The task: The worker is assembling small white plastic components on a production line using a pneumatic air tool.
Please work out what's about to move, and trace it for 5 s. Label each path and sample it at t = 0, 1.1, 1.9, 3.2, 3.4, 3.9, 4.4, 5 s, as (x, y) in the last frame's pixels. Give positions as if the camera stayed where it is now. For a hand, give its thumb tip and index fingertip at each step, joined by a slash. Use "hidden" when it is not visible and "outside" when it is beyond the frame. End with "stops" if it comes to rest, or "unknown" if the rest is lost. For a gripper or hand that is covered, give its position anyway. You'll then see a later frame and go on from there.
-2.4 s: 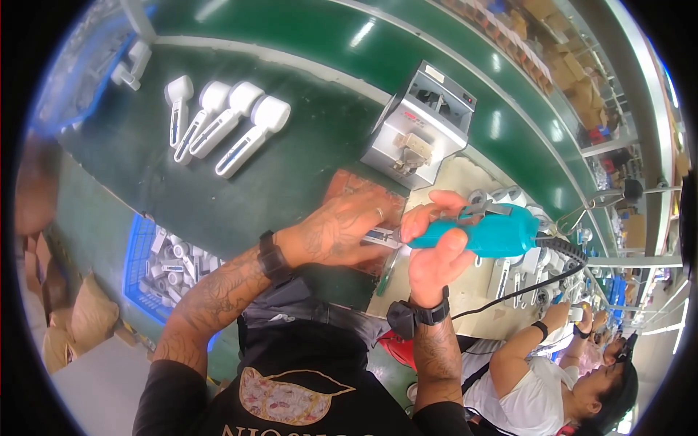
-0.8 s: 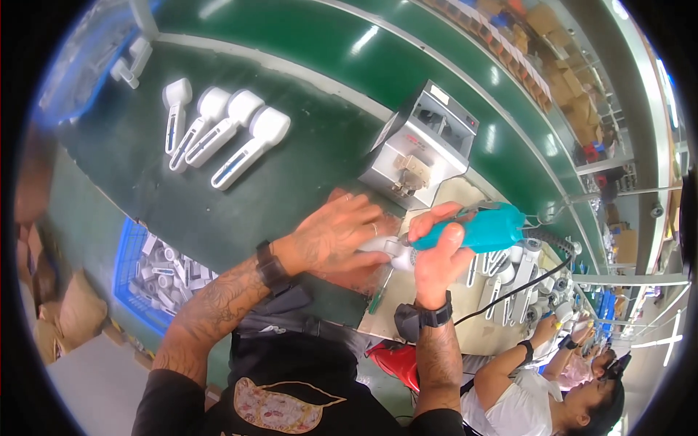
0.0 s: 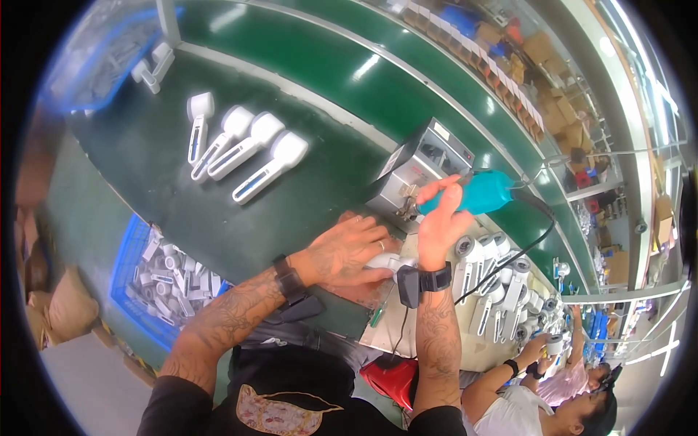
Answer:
teal electric screwdriver: (471, 195) (480, 278) (464, 270) (464, 347) (466, 351) (466, 364) (511, 287) (469, 193)
white plastic handheld device: (386, 264) (387, 264) (382, 263) (250, 150) (260, 150) stops
white plastic handheld device: hidden hidden hidden (451, 261) (451, 261) (445, 260) (401, 265) (391, 260)
left hand: (386, 273)/(389, 250) (380, 266)/(393, 250) (380, 265)/(389, 248) (309, 160)/(294, 134) (419, 243)/(410, 229) (440, 273)/(431, 258) (386, 262)/(397, 245) (386, 268)/(395, 247)
right hand: (454, 183)/(443, 177) (474, 279)/(449, 249) (450, 270)/(431, 256) (448, 363)/(437, 323) (450, 362)/(440, 323) (447, 372)/(445, 334) (510, 286)/(484, 254) (453, 182)/(439, 176)

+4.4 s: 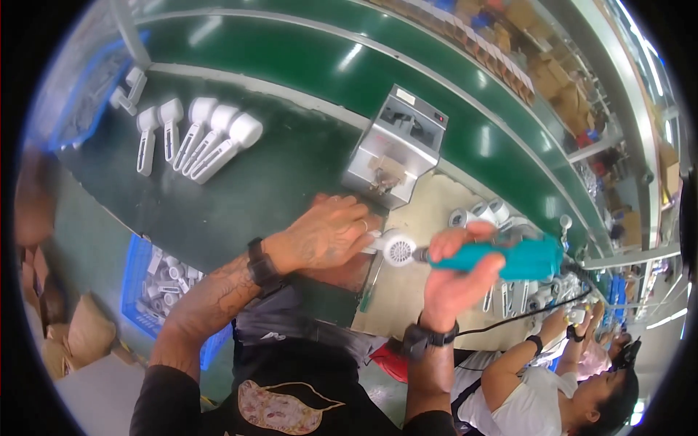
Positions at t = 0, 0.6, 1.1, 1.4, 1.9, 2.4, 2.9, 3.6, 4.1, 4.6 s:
teal electric screwdriver: (502, 259) (441, 158) (455, 211) (447, 214) (453, 191) (436, 166) (456, 237) (444, 235) (467, 332) (477, 353)
white plastic handheld device: (382, 246) (373, 242) (377, 245) (373, 244) (377, 246) (374, 246) (376, 243) (366, 248) (242, 154) (243, 158)
white plastic handheld device: hidden hidden hidden hidden hidden hidden hidden hidden (441, 251) (455, 254)
left hand: (368, 245)/(378, 225) (369, 251)/(377, 228) (368, 249)/(376, 223) (369, 249)/(375, 225) (368, 250)/(375, 227) (366, 247)/(378, 227) (366, 246)/(375, 226) (362, 254)/(374, 234) (254, 174)/(250, 158) (458, 263)/(440, 248)
right hand: (499, 259)/(468, 224) (420, 148)/(408, 146) (435, 204)/(421, 190) (429, 206)/(415, 200) (436, 180)/(419, 174) (417, 156)/(408, 157) (438, 235)/(423, 214) (429, 236)/(413, 223) (457, 343)/(437, 304) (459, 363)/(444, 322)

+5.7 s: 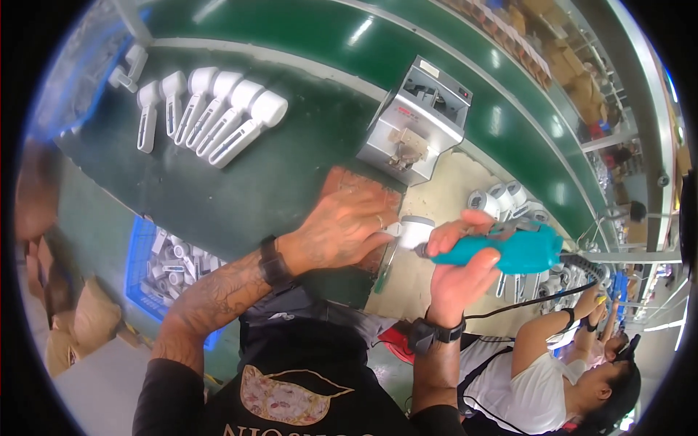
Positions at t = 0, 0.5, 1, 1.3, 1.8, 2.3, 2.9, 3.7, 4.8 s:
teal electric screwdriver: (504, 250) (481, 134) (490, 182) (480, 190) (472, 189) (479, 134) (485, 209) (469, 216) (490, 338)
white plastic handheld device: (397, 230) (385, 220) (392, 220) (390, 219) (388, 219) (383, 219) (386, 219) (385, 221) (262, 147)
left hand: (386, 236)/(396, 215) (386, 231)/(396, 202) (387, 229)/(397, 200) (386, 230)/(396, 202) (387, 228)/(393, 202) (380, 224)/(394, 202) (377, 219)/(395, 201) (376, 223)/(394, 202) (480, 237)/(464, 223)
right hand: (492, 254)/(462, 211) (464, 118)/(444, 112) (468, 164)/(446, 153) (462, 183)/(445, 167) (451, 183)/(428, 181) (461, 121)/(443, 115) (473, 204)/(446, 181) (448, 215)/(429, 205) (472, 353)/(460, 308)

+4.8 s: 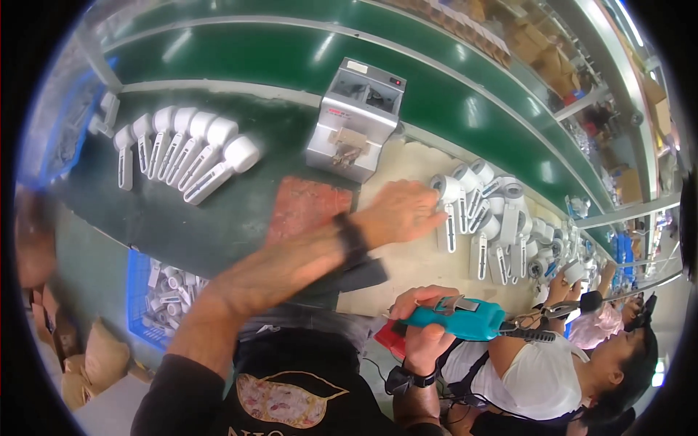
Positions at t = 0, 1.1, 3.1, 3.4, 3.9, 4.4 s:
teal electric screwdriver: (458, 318) (422, 249) (401, 186) (395, 174) (397, 114) (442, 206)
white plastic handheld device: (432, 198) (334, 234) (325, 224) (325, 222) (326, 221) (345, 222)
left hand: (442, 219)/(425, 209) (338, 239)/(338, 218) (339, 238)/(341, 212) (340, 235)/(341, 207) (340, 237)/(347, 206) (333, 228)/(344, 205)
right hand: (435, 336)/(423, 292) (398, 262)/(384, 230) (373, 184)/(366, 178) (372, 170)/(363, 170) (370, 109)/(361, 113) (401, 208)/(388, 179)

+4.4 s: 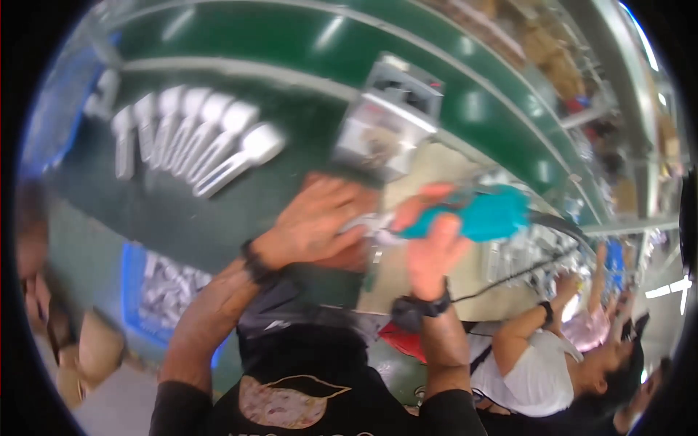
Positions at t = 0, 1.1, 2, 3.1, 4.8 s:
teal electric screwdriver: (471, 217) (412, 205) (467, 288) (478, 325) (476, 287)
white plastic handheld device: (184, 128) (184, 128) (172, 133) (157, 128) (157, 128)
white plastic handheld device: (202, 134) (202, 134) (189, 138) (173, 134) (173, 134)
white plastic handheld device: (222, 142) (222, 142) (214, 140) (191, 138) (191, 138)
white plastic handheld device: (240, 160) (240, 160) (234, 157) (204, 148) (204, 148)
white plastic handheld device: (369, 226) (343, 224) (255, 177) (225, 157) (225, 157)
white plastic handheld device: hidden (446, 217) (446, 217) (450, 212) (370, 227)
left hand: (348, 229)/(360, 205) (342, 231)/(356, 208) (258, 187)/(231, 144) (462, 225)/(438, 209) (356, 237)/(360, 218)
right hand: (438, 218)/(415, 186) (373, 213)/(372, 203) (462, 300)/(438, 259) (459, 343)/(448, 298) (465, 304)/(441, 262)

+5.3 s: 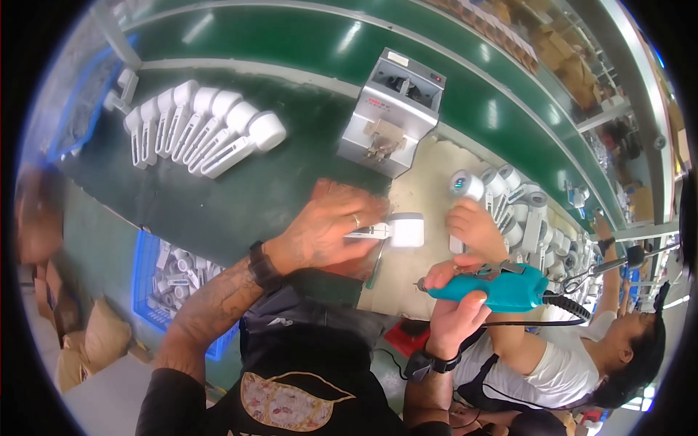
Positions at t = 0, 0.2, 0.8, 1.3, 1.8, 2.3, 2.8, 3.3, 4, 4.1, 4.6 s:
teal electric screwdriver: (491, 288) (496, 274) (466, 222) (462, 225) (462, 221) (452, 108) (455, 133) (462, 171) (464, 174) (486, 196) (502, 205)
white plastic handheld device: (386, 231) (382, 231) (367, 231) (366, 234) (368, 228) (366, 227) (372, 212) (372, 211) (375, 212) (382, 213) (389, 215)
left hand: (369, 239)/(378, 222) (372, 237)/(379, 221) (373, 245)/(375, 221) (372, 245)/(364, 229) (378, 240)/(378, 215) (376, 243)/(382, 213) (373, 226)/(379, 197) (374, 223)/(378, 199) (375, 224)/(383, 200) (375, 224)/(383, 197) (375, 233)/(389, 203)
right hand: (479, 300)/(461, 255) (492, 282)/(464, 234) (457, 232)/(430, 187) (448, 229)/(423, 187) (456, 226)/(429, 183) (432, 98)/(416, 96) (431, 119)/(413, 123) (440, 161)/(425, 154) (444, 164)/(428, 160) (472, 183)/(447, 170) (499, 200)/(466, 180)

